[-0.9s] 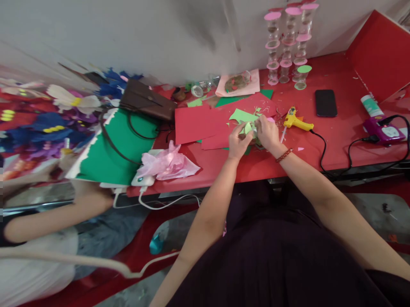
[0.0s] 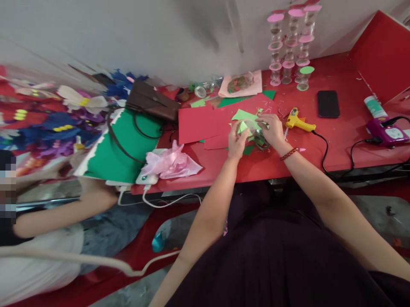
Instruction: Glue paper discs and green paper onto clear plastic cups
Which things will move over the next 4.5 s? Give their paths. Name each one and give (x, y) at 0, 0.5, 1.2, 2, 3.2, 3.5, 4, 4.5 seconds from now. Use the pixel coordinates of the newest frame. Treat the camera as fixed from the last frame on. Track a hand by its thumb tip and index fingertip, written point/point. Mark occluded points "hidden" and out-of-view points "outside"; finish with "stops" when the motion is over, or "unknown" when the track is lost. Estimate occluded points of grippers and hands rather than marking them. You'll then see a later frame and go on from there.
left hand: (248, 129)/(246, 121) (253, 132)/(252, 123) (249, 129)/(249, 122) (250, 130)/(249, 122) (242, 122)/(244, 123) (234, 120)/(237, 122) (243, 123)/(244, 122) (246, 127)/(246, 123)
right hand: (258, 119)/(257, 123) (249, 122)/(255, 130) (254, 123)/(255, 128) (249, 122)/(255, 126) (254, 131)/(253, 133) (255, 126)/(255, 132) (250, 126)/(252, 128) (250, 126)/(253, 126)

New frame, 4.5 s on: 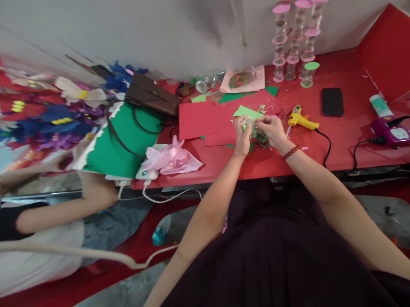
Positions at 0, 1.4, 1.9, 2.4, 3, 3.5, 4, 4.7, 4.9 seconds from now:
left hand: (248, 123)/(248, 120) (252, 123)/(257, 122) (249, 123)/(254, 123) (242, 117)/(254, 120) (238, 114)/(254, 121) (241, 114)/(253, 120) (236, 112)/(255, 121) (238, 113)/(255, 120) (241, 113)/(255, 121)

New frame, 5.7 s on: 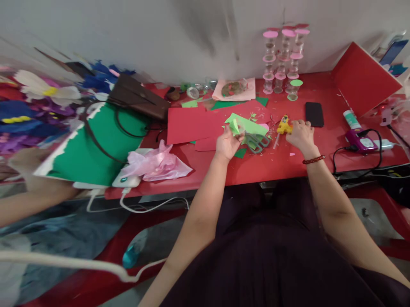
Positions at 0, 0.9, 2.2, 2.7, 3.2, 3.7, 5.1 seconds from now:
yellow hot glue gun: (285, 127) (268, 123) (257, 132) (257, 132) (257, 131) (257, 132) (261, 134)
left hand: (226, 119)/(238, 119) (229, 125)/(233, 117) (233, 123)/(232, 130) (233, 123)/(232, 130) (233, 123)/(232, 128) (232, 123)/(232, 123) (230, 123)/(229, 123)
right hand: (289, 133)/(290, 125) (261, 129)/(263, 136) (252, 137)/(254, 146) stops

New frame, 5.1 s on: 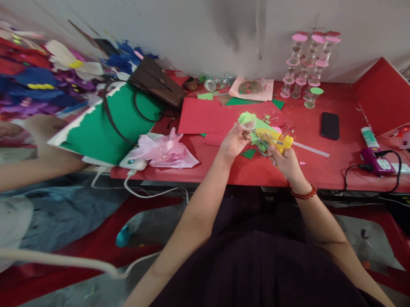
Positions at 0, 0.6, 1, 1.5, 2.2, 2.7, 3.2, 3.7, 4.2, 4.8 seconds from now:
clear plastic cup with green paper disc: (247, 123) (247, 122) (246, 122) (246, 123) (246, 123) (246, 124) (246, 125) (245, 123) (226, 116) (234, 122)
yellow hot glue gun: (277, 139) (279, 139) (280, 138) (281, 137) (282, 136) (282, 136) (282, 134) (288, 127) (296, 125) (299, 130)
left hand: (243, 122)/(243, 121) (243, 121)/(243, 121) (242, 121)/(243, 121) (242, 121)/(245, 123) (241, 120)/(244, 123) (242, 123)/(245, 124) (242, 125)/(245, 127) (239, 123)/(244, 124) (223, 117)/(230, 112) (226, 120)/(234, 123)
right hand: (267, 143)/(268, 152) (268, 142)/(271, 152) (269, 141)/(270, 150) (269, 141)/(273, 151) (270, 139)/(275, 152) (272, 138)/(276, 152) (272, 136)/(277, 151) (284, 134)/(290, 133) (299, 132)/(299, 127) (266, 148)/(263, 141)

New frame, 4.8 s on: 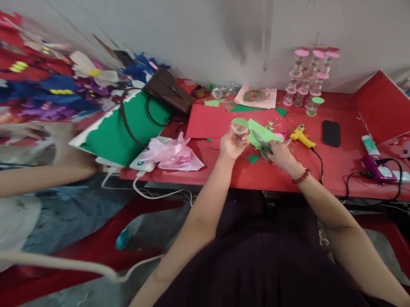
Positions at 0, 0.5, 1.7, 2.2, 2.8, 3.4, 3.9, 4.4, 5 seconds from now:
clear plastic cup with green paper disc: (240, 128) (241, 129) (244, 130) (237, 126) (254, 121) (265, 120) (263, 122) stops
gray-green handled scissors: (264, 146) (263, 143) (259, 147) (262, 128) (264, 125) (264, 138) stops
left hand: (232, 126)/(240, 129) (236, 125)/(241, 130) (236, 124)/(241, 129) (231, 122)/(239, 127) (255, 114)/(253, 118) (268, 119)/(263, 118) (266, 122)/(259, 121) (265, 120)/(260, 120) (264, 121)/(261, 118)
right hand: (269, 153)/(267, 147) (265, 148)/(263, 137) (261, 152)/(257, 142) (263, 135)/(261, 128) (257, 125)/(257, 119) (262, 125)/(267, 120) (261, 125)/(268, 122) (264, 125)/(272, 121) (260, 126)/(265, 123)

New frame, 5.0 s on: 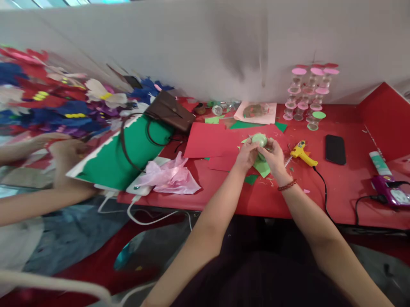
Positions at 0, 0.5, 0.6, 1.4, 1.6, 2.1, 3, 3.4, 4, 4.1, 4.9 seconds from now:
right hand: (258, 146)/(264, 141) (258, 149)/(263, 144) (258, 149)/(263, 144) (265, 145)/(265, 145) (264, 148)/(264, 145) (264, 147)/(265, 145) (263, 145)/(264, 146) (263, 146)/(262, 146) (276, 144)/(275, 148) (277, 143)/(277, 150) (268, 142)/(267, 147)

